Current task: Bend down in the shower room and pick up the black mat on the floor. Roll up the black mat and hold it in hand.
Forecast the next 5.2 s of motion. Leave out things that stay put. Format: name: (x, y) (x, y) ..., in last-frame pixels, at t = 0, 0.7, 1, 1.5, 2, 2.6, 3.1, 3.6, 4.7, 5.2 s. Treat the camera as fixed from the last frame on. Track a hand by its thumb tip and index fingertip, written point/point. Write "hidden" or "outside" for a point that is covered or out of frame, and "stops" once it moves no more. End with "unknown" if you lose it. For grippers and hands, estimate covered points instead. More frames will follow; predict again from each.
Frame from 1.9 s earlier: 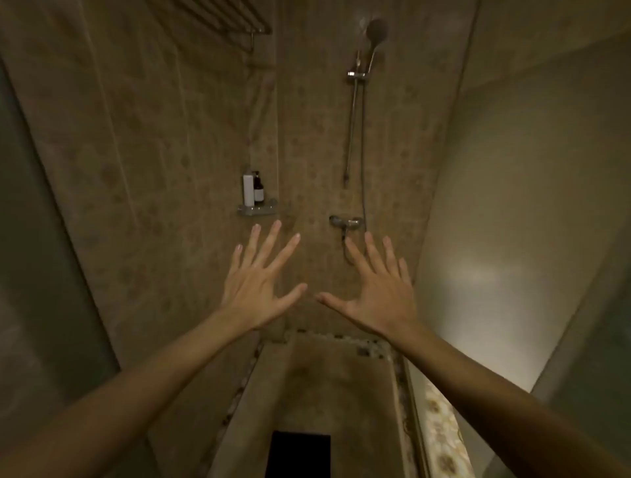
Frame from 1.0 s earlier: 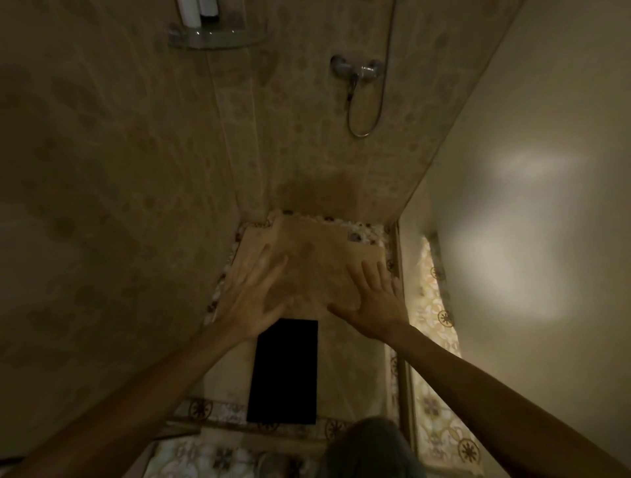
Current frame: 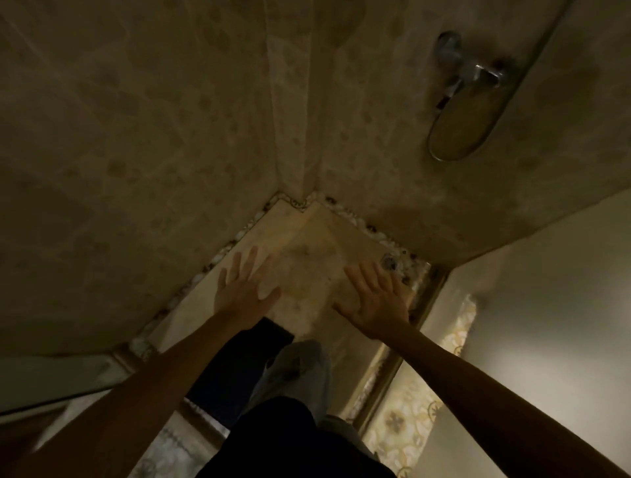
black rubber mat: (237, 370) (237, 370) (237, 370) (237, 370) (237, 370) (241, 364) (247, 356) (240, 366) stops
left hand: (280, 287)/(267, 252) (235, 274)/(202, 270) (209, 303)/(175, 316) (237, 335)/(220, 370) (282, 344)/(272, 369) (280, 324)/(270, 334) (281, 326)/(273, 333) (274, 340)/(264, 340) stops
right hand: (334, 300)/(349, 264) (275, 231)/(260, 209) (225, 250)/(199, 239) (219, 280)/(192, 295) (247, 308)/(232, 327) (254, 315)/(255, 328) (253, 314)/(252, 320) (243, 323)/(244, 330) stops

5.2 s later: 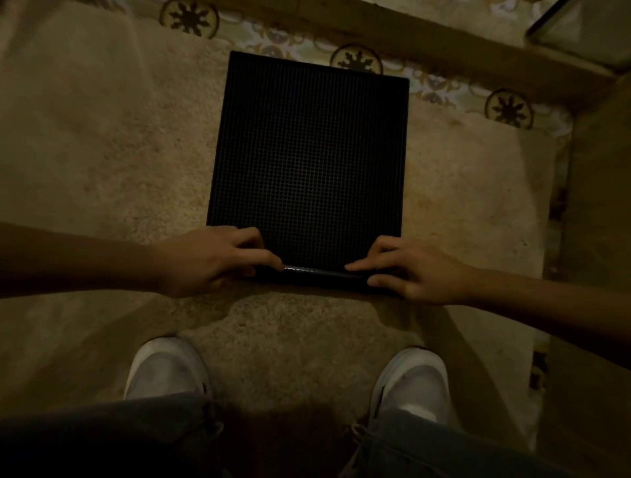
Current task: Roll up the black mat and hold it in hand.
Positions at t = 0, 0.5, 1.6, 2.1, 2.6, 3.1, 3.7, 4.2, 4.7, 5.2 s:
black rubber mat: (312, 172) (312, 169) (312, 153) (313, 144) (313, 138) (315, 130) (317, 121) (319, 112) (320, 108) (322, 102)
left hand: (253, 269)/(286, 260) (246, 278)/(277, 242) (274, 234)/(299, 202) (283, 216)/(306, 166) (288, 191)/(299, 156) (290, 179)/(291, 134) (293, 160)/(294, 107) (299, 127)/(296, 91) (308, 121)/(298, 61) (313, 111)/(301, 58)
right hand: (371, 277)/(349, 260) (376, 260)/(355, 246) (350, 225)/(345, 205) (343, 215)/(334, 189) (344, 207)/(335, 165) (350, 164)/(336, 139) (355, 155)/(350, 110) (362, 118)/(360, 85) (332, 114)/(353, 83) (335, 118)/(344, 51)

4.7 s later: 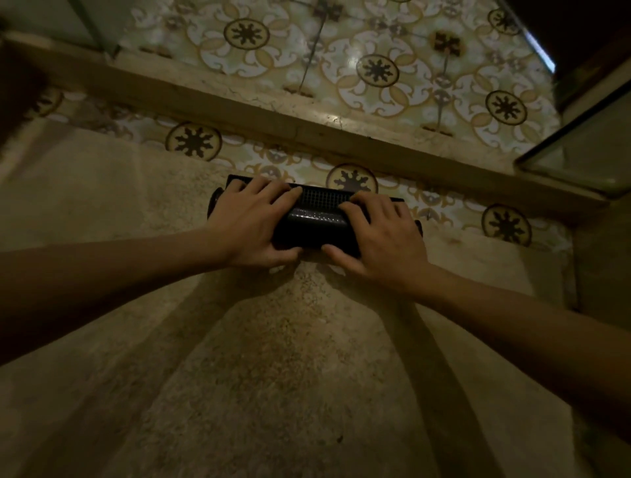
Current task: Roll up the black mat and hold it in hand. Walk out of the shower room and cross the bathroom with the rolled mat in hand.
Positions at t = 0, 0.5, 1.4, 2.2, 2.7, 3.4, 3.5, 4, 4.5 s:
black rubber mat: (315, 220) (319, 211) (321, 218) (333, 210) hidden hidden hidden hidden hidden
left hand: (301, 248)/(294, 188) (307, 238)/(297, 181) (291, 240)/(295, 184) (279, 238)/(301, 169) unknown
right hand: (327, 242)/(348, 208) (330, 244)/(339, 176) (350, 247)/(362, 199) (377, 250)/(376, 186) unknown

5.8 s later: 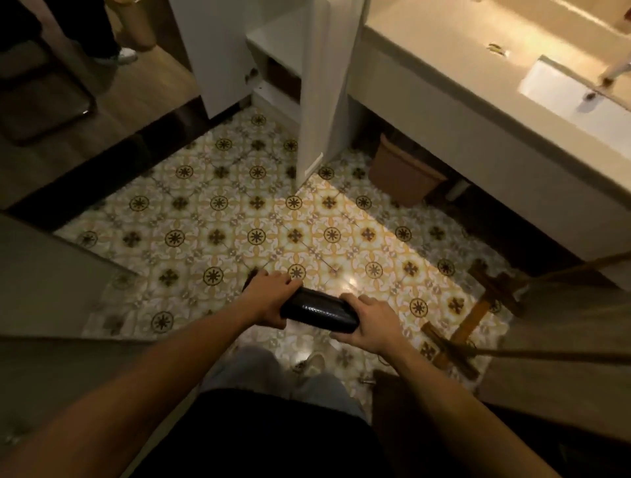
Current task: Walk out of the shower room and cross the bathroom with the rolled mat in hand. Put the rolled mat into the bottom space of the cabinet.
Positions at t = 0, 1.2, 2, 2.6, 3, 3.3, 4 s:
black rubber mat: (312, 306) (225, 69) (235, 45) (274, 99) (276, 95) (277, 94) (277, 89)
left hand: (286, 323)/(298, 287) (209, 81)/(217, 63) (222, 49)/(237, 42) (263, 100)/(272, 95) (265, 95)/(273, 89) (267, 95)/(275, 89) (266, 88)/(272, 83)
right hand: (331, 334)/(340, 297) (239, 71)/(247, 67) (237, 44)/(252, 49) (275, 103)/(284, 98) (279, 98)/(284, 98) (279, 96)/(284, 93) (280, 98)/(283, 90)

